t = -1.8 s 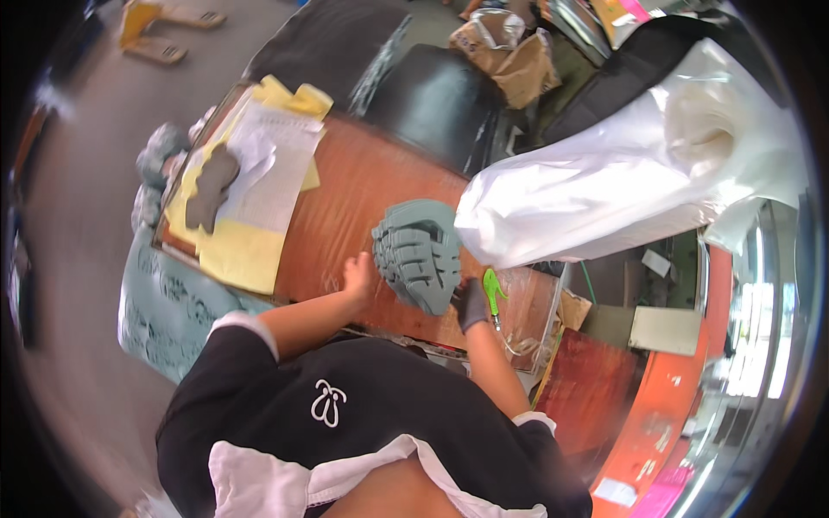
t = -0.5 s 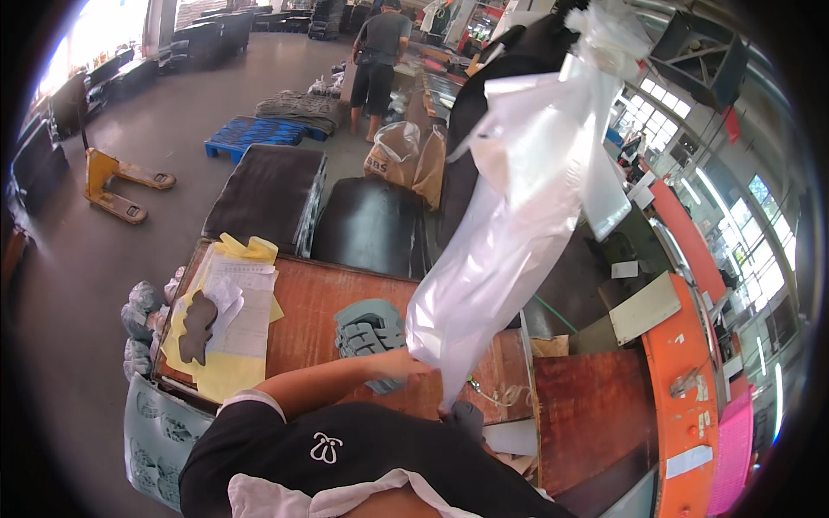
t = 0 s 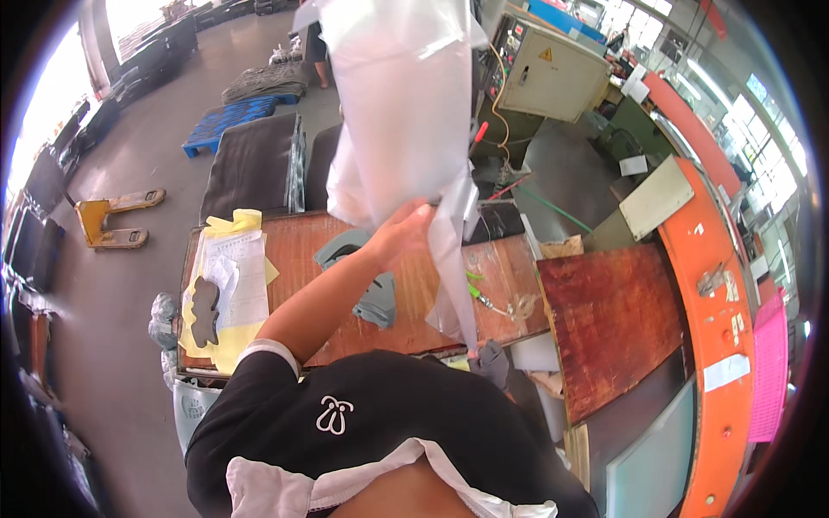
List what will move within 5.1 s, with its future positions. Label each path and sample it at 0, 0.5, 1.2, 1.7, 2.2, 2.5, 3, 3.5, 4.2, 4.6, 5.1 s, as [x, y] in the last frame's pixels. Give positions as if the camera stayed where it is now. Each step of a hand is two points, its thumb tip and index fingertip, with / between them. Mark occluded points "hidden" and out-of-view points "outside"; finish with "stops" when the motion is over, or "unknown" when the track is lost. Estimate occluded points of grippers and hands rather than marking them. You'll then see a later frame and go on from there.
clear plastic bag: [451, 265] [459, 280] [448, 291] [466, 284] [447, 306] [439, 296] [465, 268] [480, 258] [466, 291] [455, 280] [457, 291]
left hand: [420, 207]/[429, 202] [447, 270]/[446, 278] [472, 344]/[475, 337] [443, 353]/[455, 344] [484, 283]/[465, 285] [475, 277]/[471, 283] [410, 262]/[400, 265] [396, 269]/[396, 213] [451, 238]/[454, 228] [398, 230]/[402, 219] [374, 242]/[378, 221]
right hand: [469, 356]/[477, 353] [465, 366]/[475, 368] [494, 284]/[486, 290] [501, 295]/[492, 302] [479, 304]/[486, 296] [470, 307]/[485, 297] [548, 283]/[541, 281] [604, 268]/[593, 271] [531, 293]/[539, 288] [514, 310]/[521, 306] [531, 334]/[540, 317]

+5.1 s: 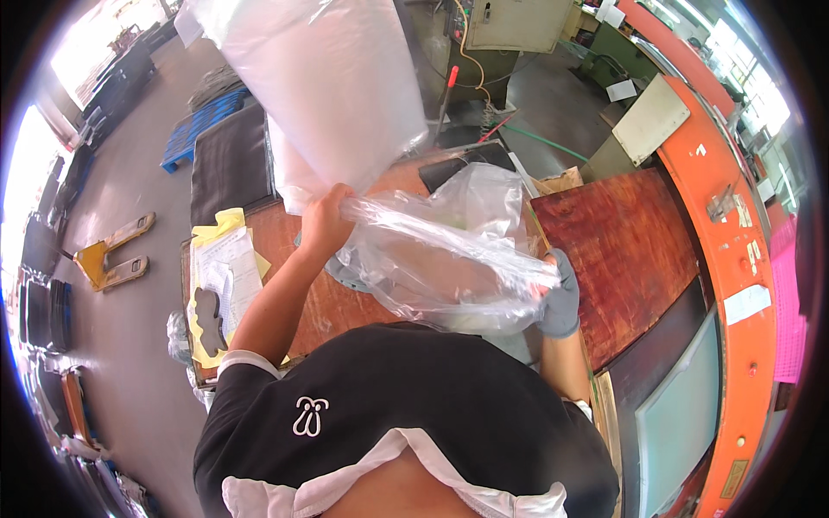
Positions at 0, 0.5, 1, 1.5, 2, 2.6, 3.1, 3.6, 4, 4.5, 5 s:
clear plastic bag: [443, 249] [440, 236] [394, 248] [336, 273] [324, 273] [352, 263] [368, 282] [368, 277] [322, 255] [328, 260] [325, 263]
stack of grey-green slotted shoe pieces: [350, 263] [350, 263] [350, 263] [350, 263] [350, 263] [350, 263] [350, 263] [350, 263] [292, 231] stops
left hand: [348, 213]/[347, 191] [341, 220]/[341, 196] [318, 228]/[324, 203] [248, 237]/[253, 228] [270, 246]/[261, 230] [324, 198]/[336, 184] [345, 214]/[355, 214] [332, 224]/[338, 228] [283, 245]/[291, 235] [308, 246]/[302, 243] [314, 290]/[313, 291]
right hand: [533, 284]/[539, 264] [535, 260]/[528, 238] [471, 280]/[477, 252] [444, 298]/[440, 278] [405, 321]/[412, 297] [431, 257]/[413, 262] [425, 286]/[413, 290] [427, 280]/[433, 281] [337, 258]/[342, 227] [339, 270]/[340, 230] [346, 252]/[344, 231]

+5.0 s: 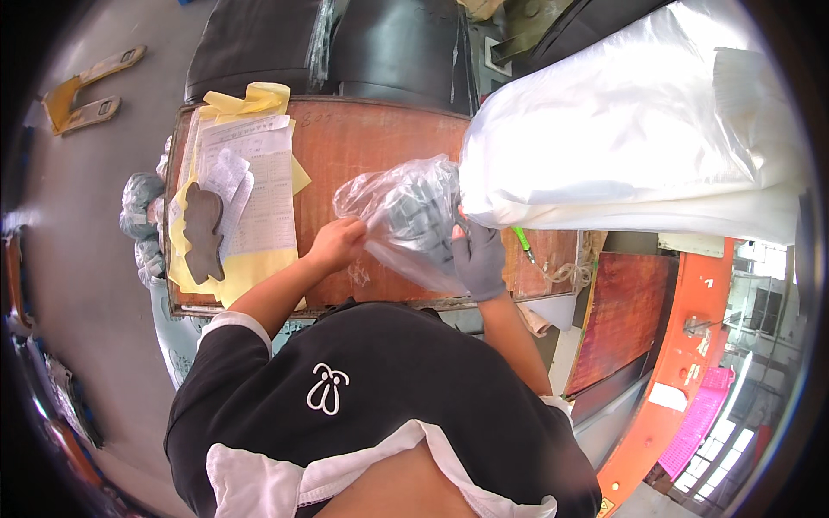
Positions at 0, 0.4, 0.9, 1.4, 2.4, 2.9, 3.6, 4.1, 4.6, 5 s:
clear plastic bag: [402, 220] [398, 219] [401, 216] [416, 238] [423, 233] [422, 240] [410, 218] [422, 228] [424, 239] [409, 233]
stack of grey-green slotted shoe pieces: [427, 216] [431, 211] [438, 220] [446, 241] [455, 239] [448, 235] [436, 223] [447, 237] [448, 235] [433, 225]
left hand: [363, 235]/[358, 234] [363, 217]/[359, 207] [333, 179]/[327, 180] [439, 225]/[442, 195] [444, 242]/[460, 200] [412, 163]/[411, 144] [369, 140]/[368, 133] [451, 216]/[453, 186] [447, 218]/[450, 184] [445, 194]/[444, 171]
right hand: [450, 234]/[458, 209] [435, 233]/[449, 204] [446, 246]/[464, 223] [455, 283]/[488, 258] [446, 270]/[444, 268] [464, 259]/[485, 233] [442, 256]/[460, 232] [469, 264]/[494, 250] [476, 281]/[475, 285] [426, 239]/[456, 207]

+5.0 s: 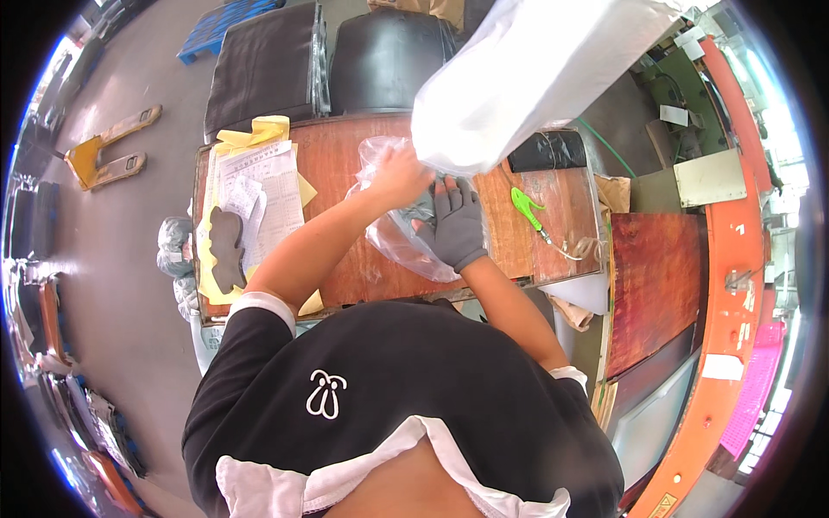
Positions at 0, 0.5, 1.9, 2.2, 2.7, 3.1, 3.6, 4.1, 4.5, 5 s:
clear plastic bag: [404, 220] [398, 200] [409, 216] [423, 220] [437, 229] [413, 226] [410, 211] stops
stack of grey-green slotted shoe pieces: [422, 207] [423, 195] [435, 207] [440, 218] [442, 215] [429, 209] [423, 203] [434, 205] [427, 212] [426, 212]
left hand: [432, 179]/[430, 160] [381, 112]/[377, 115] [433, 190]/[432, 159] [432, 204]/[433, 170] [431, 204]/[428, 165] [423, 194]/[424, 168] [392, 233]/[400, 235] [399, 222]/[410, 222] [394, 212]/[403, 214] [387, 212]/[397, 212]
right hand: [418, 220]/[440, 187] [421, 225]/[440, 189] [453, 235]/[474, 204] [481, 259]/[493, 247] [481, 268]/[492, 266] [415, 236]/[437, 188] [427, 240]/[443, 189] [434, 237]/[449, 188] [427, 236]/[442, 191] [434, 227]/[446, 189]

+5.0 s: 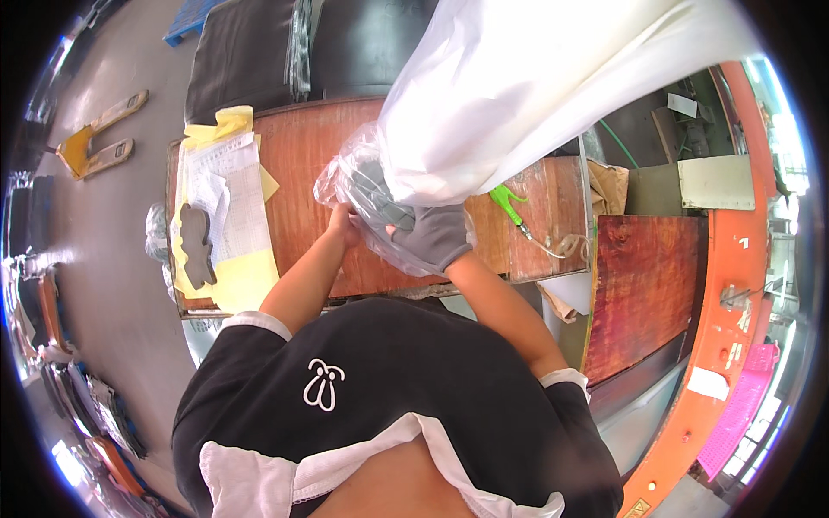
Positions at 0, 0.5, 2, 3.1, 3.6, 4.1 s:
clear plastic bag: [376, 201] [400, 214] [416, 195] [369, 210] [381, 236] [372, 224]
stack of grey-green slotted shoe pieces: [391, 205] [408, 217] [438, 204] [367, 226] [377, 241] [382, 224]
left hand: [356, 201]/[367, 200] [366, 200]/[372, 199] [392, 186]/[399, 183] [362, 221]/[361, 202] [353, 235]/[349, 216] [332, 206]/[342, 214]
right hand: [389, 229]/[404, 186] [443, 193]/[444, 169] unknown

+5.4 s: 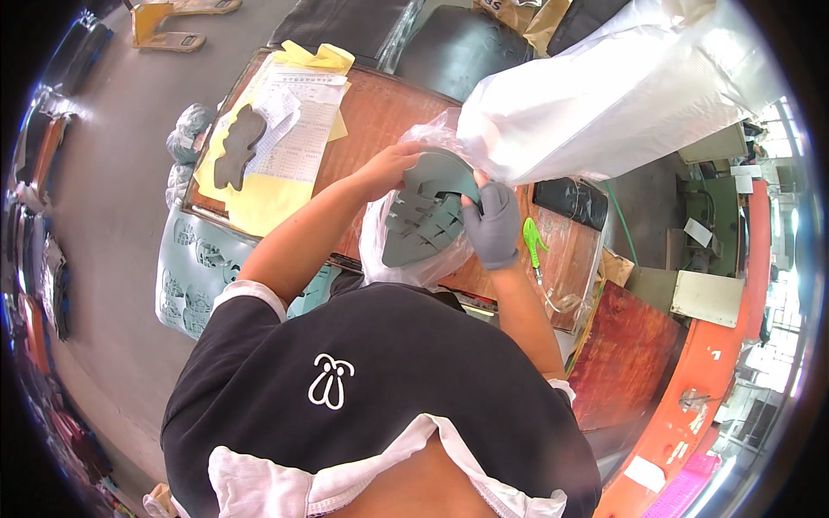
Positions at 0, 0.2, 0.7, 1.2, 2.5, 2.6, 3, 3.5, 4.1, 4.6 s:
clear plastic bag: [425, 207] [425, 207] [425, 207] [435, 203] [434, 214] [433, 214] [452, 255] [463, 264] [452, 324] [403, 332]
stack of grey-green slotted shoe pieces: [429, 207] [429, 207] [425, 212] [431, 204] [430, 210] [430, 210] [436, 234] [441, 247] [395, 287] hidden
left hand: [422, 158]/[433, 151] [418, 153]/[432, 150] [444, 163]/[435, 153] [464, 241]/[476, 203] [374, 238]/[376, 244] [365, 235]/[364, 239] [379, 309]/[358, 252] [347, 255]/[345, 242] [384, 269]/[394, 263] [423, 290]/[474, 268]
right hand: [468, 198]/[477, 173] [464, 196]/[473, 173] [457, 197]/[472, 169] [495, 207]/[519, 189] [450, 156]/[463, 141] [470, 151]/[479, 135] [552, 171]/[546, 151] [607, 173]/[599, 179] [622, 232]/[616, 230] [423, 272]/[421, 265]

